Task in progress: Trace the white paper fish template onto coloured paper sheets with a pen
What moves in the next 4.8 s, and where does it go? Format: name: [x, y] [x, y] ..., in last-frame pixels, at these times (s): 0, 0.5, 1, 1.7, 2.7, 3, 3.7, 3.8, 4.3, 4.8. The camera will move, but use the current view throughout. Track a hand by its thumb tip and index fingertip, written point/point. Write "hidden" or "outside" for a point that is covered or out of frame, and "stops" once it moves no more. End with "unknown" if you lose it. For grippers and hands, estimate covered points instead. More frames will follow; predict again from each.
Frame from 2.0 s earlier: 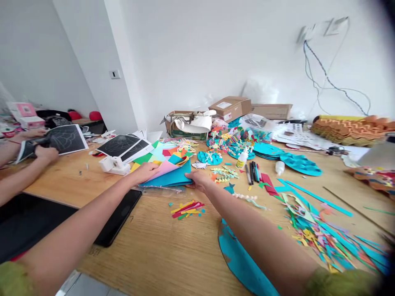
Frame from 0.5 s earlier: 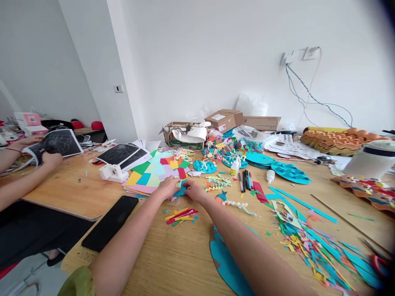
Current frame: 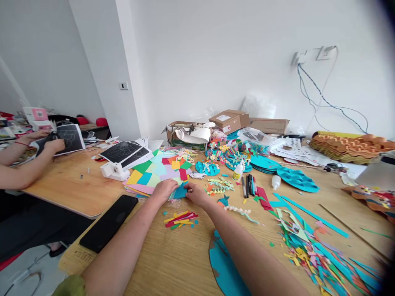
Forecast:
right hand: [182, 191]/[182, 189] [183, 191]/[183, 189] [184, 188]/[184, 188] [181, 178]/[180, 179] [210, 217]/[198, 207] [233, 217]/[222, 213] [233, 225]/[220, 219] [233, 224]/[221, 220] stops

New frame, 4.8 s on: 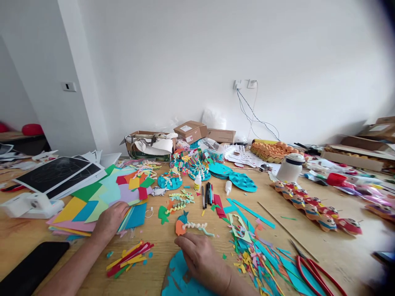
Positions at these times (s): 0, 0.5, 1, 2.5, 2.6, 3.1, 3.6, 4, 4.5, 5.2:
blue oval cardboard disc: [185, 281] [185, 281] [185, 281] [185, 281] [185, 281] [185, 281] [185, 281] [185, 281] [185, 281] outside
left hand: [128, 207]/[128, 211] [131, 209]/[129, 211] [135, 210]/[132, 212] [130, 207]/[133, 205] [129, 206]/[134, 202] [131, 212]/[135, 202] [136, 213]/[137, 206] [135, 214]/[137, 207] [135, 215]/[137, 206] [136, 210]/[137, 205]
right hand: [186, 247]/[175, 247] [186, 245]/[175, 244] [186, 243]/[175, 242] [183, 221]/[177, 222] [175, 224]/[168, 225] [162, 244]/[156, 245] [186, 251]/[176, 245] [193, 269]/[185, 257] [200, 272]/[193, 257] [208, 276]/[202, 256]

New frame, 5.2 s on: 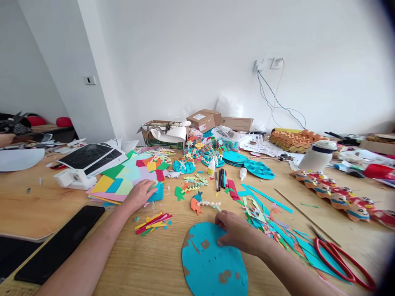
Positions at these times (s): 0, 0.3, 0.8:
blue oval cardboard disc: [214, 261] [213, 258] [224, 233]
left hand: [156, 188]/[156, 184] [154, 184]/[155, 182] [175, 179]/[181, 181]
right hand: [222, 244]/[217, 229] [226, 247]/[223, 230] [234, 208]/[228, 211]

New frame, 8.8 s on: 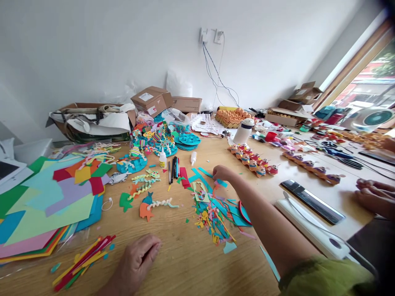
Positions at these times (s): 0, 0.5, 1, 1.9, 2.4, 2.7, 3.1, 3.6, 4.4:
stack of coloured paper sheets: [49, 206] [49, 206] [49, 206] [49, 206] [33, 210] [33, 211] [31, 210] [25, 212] [22, 217]
long blue paper strip: hidden [223, 168] [206, 172] [211, 175] stops
left hand: [160, 243]/[160, 253] [158, 243]/[160, 251] [158, 242]/[159, 251] [156, 240]/[159, 248] [74, 218]/[83, 199] [78, 222]/[83, 202] [73, 212]/[80, 199] [53, 215]/[70, 205] [82, 185]/[81, 177]

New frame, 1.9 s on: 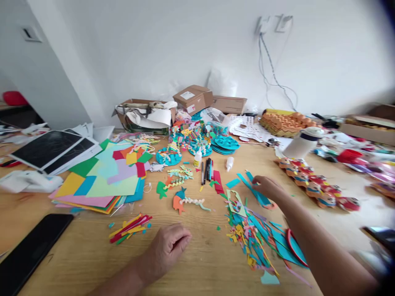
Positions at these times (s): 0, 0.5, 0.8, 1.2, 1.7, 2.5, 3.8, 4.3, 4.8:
small yellow paper rectangle: [131, 158] [131, 158] [131, 158] [131, 158] [131, 158] [131, 158] [125, 151] [143, 151] [190, 261]
left hand: [188, 236]/[190, 244] [125, 192]/[131, 178] [126, 196]/[130, 181] [123, 186]/[128, 178] [111, 185]/[122, 181] [130, 166]/[130, 160] [125, 152]/[123, 149] [140, 154]/[142, 151] [190, 259]/[191, 260]
right hand: [253, 185]/[253, 184] [223, 191]/[219, 190] [189, 198]/[185, 200] [143, 196]/[140, 194] [135, 193]/[134, 188] [137, 245]/[125, 249] [179, 235]/[171, 239] [182, 229]/[176, 229] [194, 247]/[191, 241]

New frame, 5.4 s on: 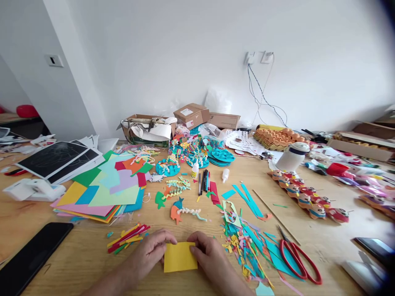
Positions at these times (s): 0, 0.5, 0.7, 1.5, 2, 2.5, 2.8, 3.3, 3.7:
orange and teal paper fish with braided body: [184, 211] [184, 211] [184, 211] [184, 206] [196, 198] [250, 185] [247, 188] [246, 192] [241, 187]
left hand: [164, 250]/[177, 246] [162, 250]/[177, 252] [167, 248]/[177, 251] [162, 241]/[177, 243] stops
right hand: [194, 250]/[187, 247] [200, 234]/[193, 236] [201, 218]/[196, 217] [195, 209]/[194, 211] [206, 203]/[205, 207] [251, 190]/[254, 194] [248, 192]/[251, 191] [250, 190]/[253, 191] [213, 187]/[211, 188]

